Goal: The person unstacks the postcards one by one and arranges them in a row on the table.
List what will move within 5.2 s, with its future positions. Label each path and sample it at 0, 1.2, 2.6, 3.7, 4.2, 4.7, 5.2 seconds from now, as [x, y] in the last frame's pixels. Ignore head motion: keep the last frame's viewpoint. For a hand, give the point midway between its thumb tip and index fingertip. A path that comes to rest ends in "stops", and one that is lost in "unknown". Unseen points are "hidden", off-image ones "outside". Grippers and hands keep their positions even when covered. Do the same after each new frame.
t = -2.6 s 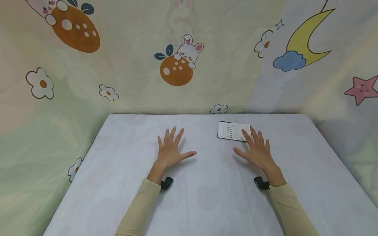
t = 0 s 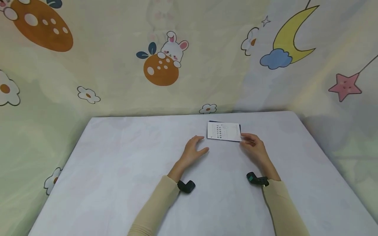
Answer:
white postcard: [224, 131] [224, 132] [226, 133] [231, 143] [238, 147] [245, 151] [253, 152]
left hand: [208, 143] [212, 143] [211, 140] [218, 152] [225, 156] [231, 160] [240, 163]
right hand: [244, 139] [244, 140] [246, 138] [251, 143] [260, 148] [266, 152] [274, 154]

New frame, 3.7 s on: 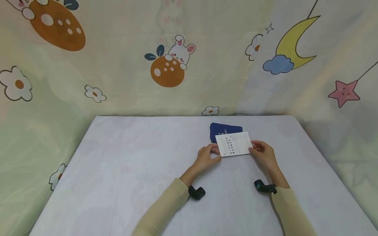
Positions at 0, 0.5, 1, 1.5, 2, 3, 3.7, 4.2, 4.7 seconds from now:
white postcard: [234, 144] [241, 149] [247, 152] [255, 153] [263, 155] [270, 155] [269, 156] [273, 154] [273, 154]
left hand: [221, 152] [228, 156] [234, 160] [242, 163] [250, 166] [259, 167] [253, 167] [247, 163] [238, 153]
right hand: [253, 145] [262, 150] [267, 154] [275, 156] [284, 156] [292, 158] [292, 156] [286, 151] [271, 146]

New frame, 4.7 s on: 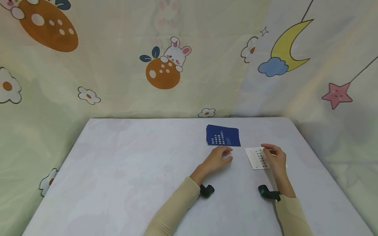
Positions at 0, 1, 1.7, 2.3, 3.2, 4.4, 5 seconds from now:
blue postcard with long lines of text: [224, 136] [224, 136] [225, 136] [224, 136] [225, 136] [225, 139] [227, 144]
left hand: [234, 155] [210, 141] [210, 143] [210, 141] [210, 142] [209, 143] [211, 150]
right hand: [267, 147] [244, 144] [244, 145] [244, 145] [246, 144] [245, 147] [248, 151]

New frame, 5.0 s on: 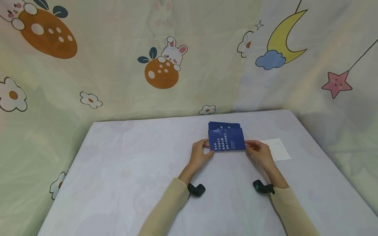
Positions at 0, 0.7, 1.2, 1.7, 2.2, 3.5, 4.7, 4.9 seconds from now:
blue postcard with long lines of text: [227, 140] [231, 147] [233, 152] stops
left hand: [213, 146] [216, 154] [218, 160] [218, 163] [219, 163] [218, 161] [215, 151] [214, 147]
right hand: [249, 145] [253, 152] [254, 156] [255, 158] [255, 157] [257, 156] [249, 143] [246, 142]

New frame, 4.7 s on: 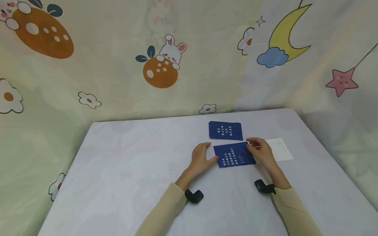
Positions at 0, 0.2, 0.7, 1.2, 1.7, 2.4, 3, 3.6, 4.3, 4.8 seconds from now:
left hand: [215, 151] [214, 147] [212, 139] stops
right hand: [251, 143] [247, 142] [245, 137] stops

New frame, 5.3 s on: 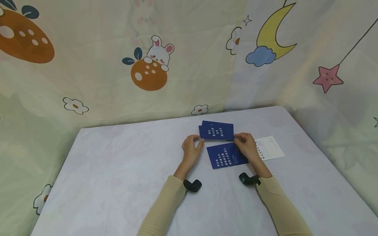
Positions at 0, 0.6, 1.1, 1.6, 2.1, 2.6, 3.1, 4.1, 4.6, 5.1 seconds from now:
blue postcard with short lines of text: [216, 132] [217, 130] [216, 135] [212, 138] [209, 142] [205, 147] [201, 150] [193, 158] [190, 161] [190, 162]
left hand: [203, 139] [203, 140] [202, 142] [197, 147] [193, 151] [190, 156] [186, 159] [178, 166] [176, 169] [176, 169]
right hand: [237, 138] [237, 134] [237, 138] [233, 142] [230, 146] [226, 150] [221, 154] [213, 160] [211, 164] [211, 164]

